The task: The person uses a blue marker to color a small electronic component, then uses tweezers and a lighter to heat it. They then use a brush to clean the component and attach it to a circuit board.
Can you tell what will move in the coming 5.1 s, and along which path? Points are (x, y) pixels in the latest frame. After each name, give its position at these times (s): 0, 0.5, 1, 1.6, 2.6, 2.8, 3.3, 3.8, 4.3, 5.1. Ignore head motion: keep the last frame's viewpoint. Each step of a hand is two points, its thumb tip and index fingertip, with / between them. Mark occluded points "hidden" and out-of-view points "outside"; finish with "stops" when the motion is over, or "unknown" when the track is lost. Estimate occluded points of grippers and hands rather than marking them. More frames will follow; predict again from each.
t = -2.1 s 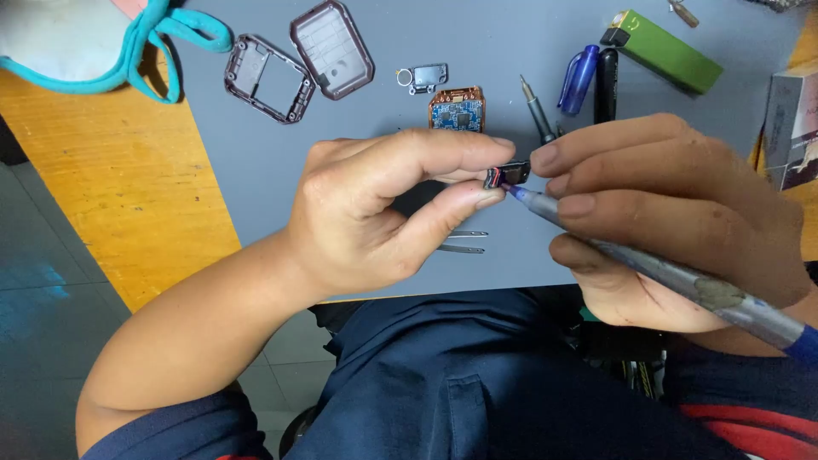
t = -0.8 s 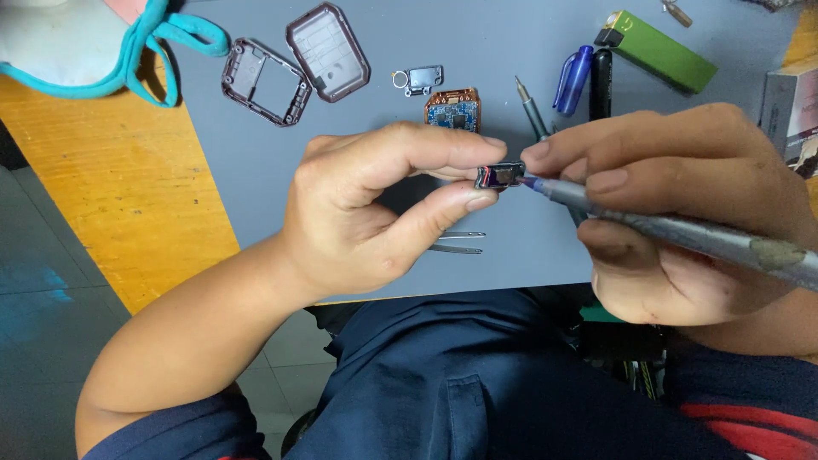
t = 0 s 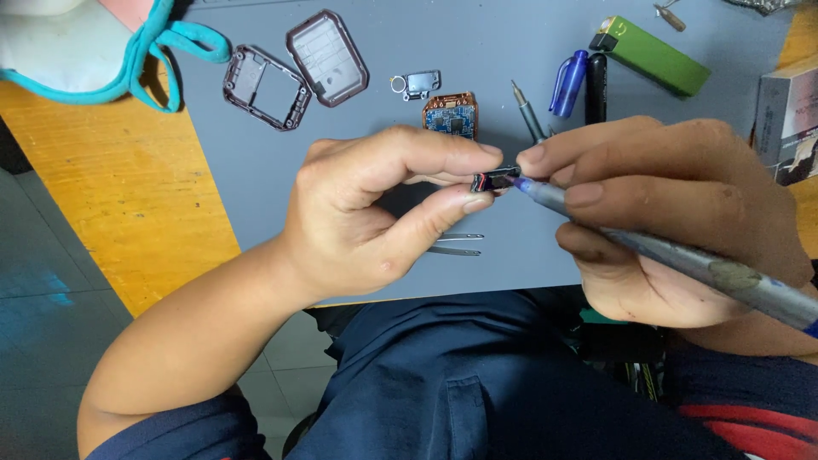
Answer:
silver and blue marker: (675, 258) (674, 258) (669, 264) (668, 270) (672, 262) (670, 263) (668, 268) stops
right hand: (568, 232)/(574, 201) (574, 227)/(572, 203) (566, 241)/(565, 212) (564, 245)/(573, 208) (571, 238)/(572, 204) (569, 241)/(571, 205) (571, 241)/(574, 201) (566, 249)/(575, 205) (567, 236)/(571, 205) (562, 255)/(572, 206)

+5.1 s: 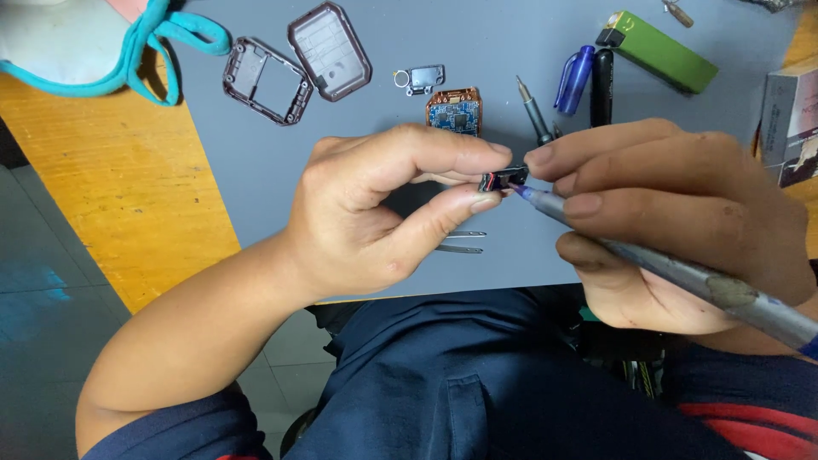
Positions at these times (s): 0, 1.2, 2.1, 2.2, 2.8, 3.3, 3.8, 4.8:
right hand: (570, 254)/(582, 205) (570, 238)/(581, 203) (554, 245)/(570, 202) (552, 243)/(568, 203) (571, 240)/(581, 201) (574, 242)/(581, 205) (570, 243)/(577, 203) (565, 250)/(574, 205)

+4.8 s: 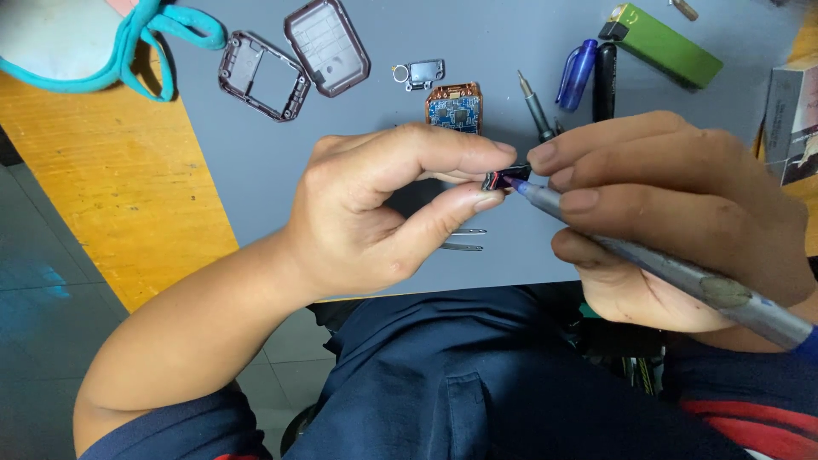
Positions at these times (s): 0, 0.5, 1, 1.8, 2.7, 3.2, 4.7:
small black display module with red stripe: (506, 176) (509, 179) (512, 187) (515, 194) (386, 71) (463, 152) (479, 195)
silver and blue marker: (670, 271) (691, 260) hidden (635, 297) (632, 112) (768, 193) hidden
blue marker cap: (578, 74) (578, 74) (578, 74) (578, 74) (574, 95) (588, 105) (501, 149)
left hand: (492, 195)/(497, 159) (491, 195)/(494, 157) (495, 210)/(497, 163) (495, 226)/(485, 149) (384, 97)/(361, 47) (457, 178)/(450, 125) (464, 219)/(467, 171)
right hand: (566, 249)/(576, 203) (584, 242)/(593, 199) (588, 180)/(647, 137) (536, 199)/(597, 176) (557, 119)/(583, 71) (576, 105)/(672, 76) (752, 261)/(598, 142)

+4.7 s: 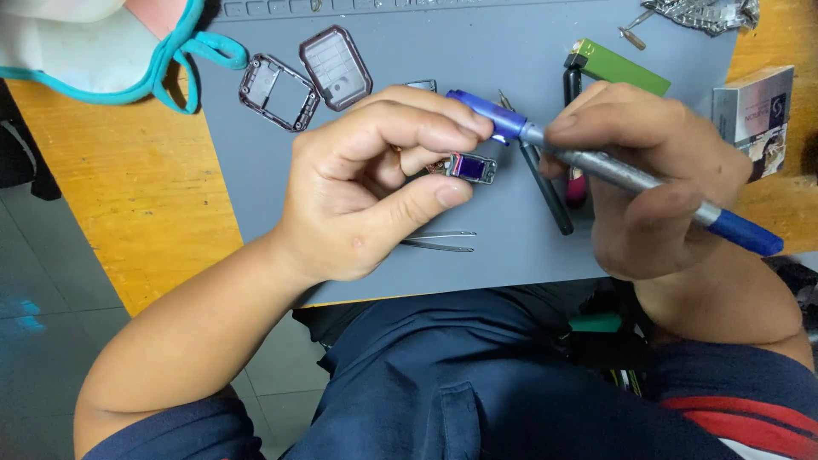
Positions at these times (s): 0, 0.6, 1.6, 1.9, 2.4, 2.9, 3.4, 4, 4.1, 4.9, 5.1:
small black display module with red stripe: (472, 167) (500, 226) (500, 228) (496, 221) (460, 149) (462, 144) (470, 163) (494, 187) (493, 179) (441, 145) (436, 129)
silver and blue marker: (639, 185) (627, 193) (655, 196) (646, 206) (705, 171) (690, 115) stops
blue marker cap: (488, 114) (504, 157) (538, 141) (531, 137) (670, 60) (704, 63) stops
metal tweezers: (424, 240) (424, 240) (424, 240) (424, 240) (424, 240) (424, 240) (684, 96) (594, 105) (595, 107) (506, 172) (488, 186)
left hand: (460, 190)/(462, 146) (495, 244)/(506, 209) (490, 246)/(506, 208) (488, 239)/(499, 202) (466, 171)/(452, 133) (460, 166)/(453, 132) (464, 184)/(465, 144) (486, 198)/(498, 164) (484, 197)/(499, 145) (472, 179)/(486, 138) (454, 165)/(476, 154)
right hand: (679, 196)/(566, 130) (596, 171)/(502, 135) (648, 156)/(560, 129) (639, 172)/(547, 149) (642, 141)/(671, 96) (454, 288)/(445, 238) (650, 100)/(670, 53) (556, 145)/(544, 114) (564, 145)/(554, 112) (491, 182)/(497, 160) (518, 149)/(514, 131)

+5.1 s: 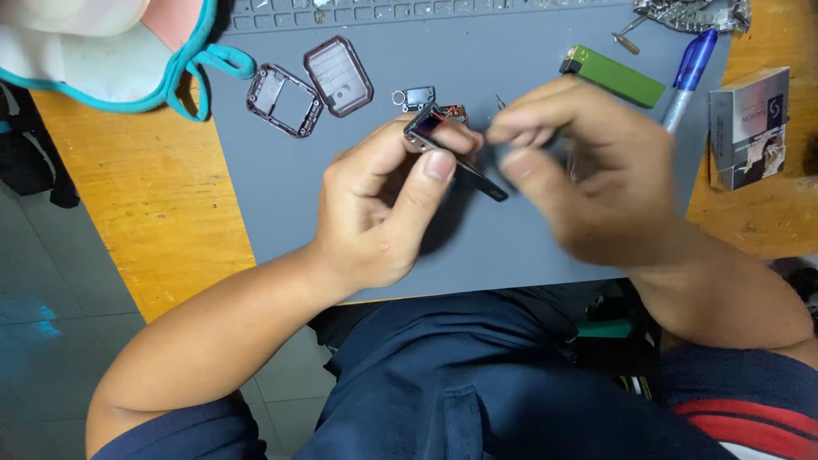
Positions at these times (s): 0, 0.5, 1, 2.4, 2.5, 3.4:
small black display module with red stripe: (426, 124) (449, 98) (463, 95) (490, 117) (490, 119) (449, 90)
metal tweezers: (458, 164) (427, 128) (439, 131) (463, 146) (462, 146) (424, 108)
green lighter: (613, 77) (605, 69) (538, 153) (524, 166) (532, 161) (609, 59)
left hand: (443, 158)/(466, 148) (431, 134)/(403, 174) (449, 133)/(455, 132) (472, 154)/(465, 129) (471, 157)/(468, 131) (428, 130)/(450, 155)
right hand: (509, 144)/(504, 127) (606, 85)/(611, 55) (544, 115)/(520, 195) (515, 137)/(501, 195) (528, 124)/(508, 190) (599, 75)/(609, 29)

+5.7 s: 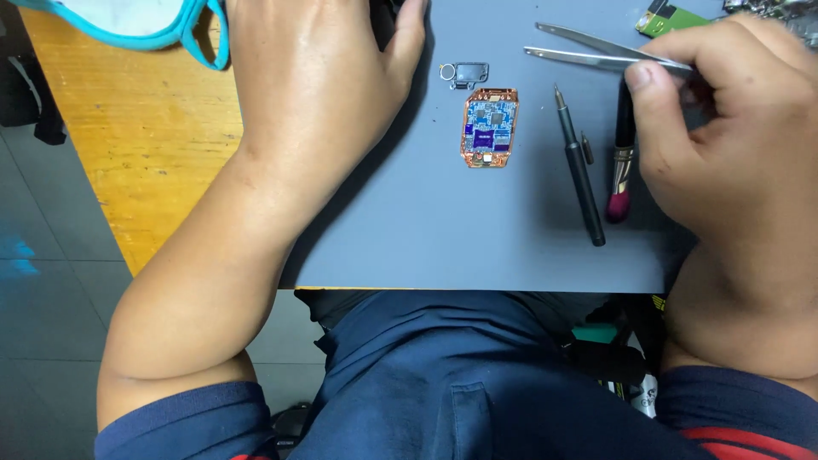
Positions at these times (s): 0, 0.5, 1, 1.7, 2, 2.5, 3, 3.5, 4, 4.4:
small black display module with red stripe: hidden hidden hidden (517, 116) (487, 40) (487, 32) stops
metal tweezers: (620, 55) (600, 39) stops
small gray module with metal ring: (468, 74) (468, 74) (455, 71) (633, 58) (606, 73) (619, 108) (651, 51) (680, 95) (677, 91) (678, 80)
right hand: (648, 60)/(652, 61) (532, 132)/(538, 83) (482, 66)/(489, 53) (638, 51)/(654, 19) (611, 70)/(629, 53) (619, 89)/(638, 85) (675, 60)/(684, 44) (690, 94)/(714, 100) (704, 104)/(687, 102) (703, 127)/(683, 92)

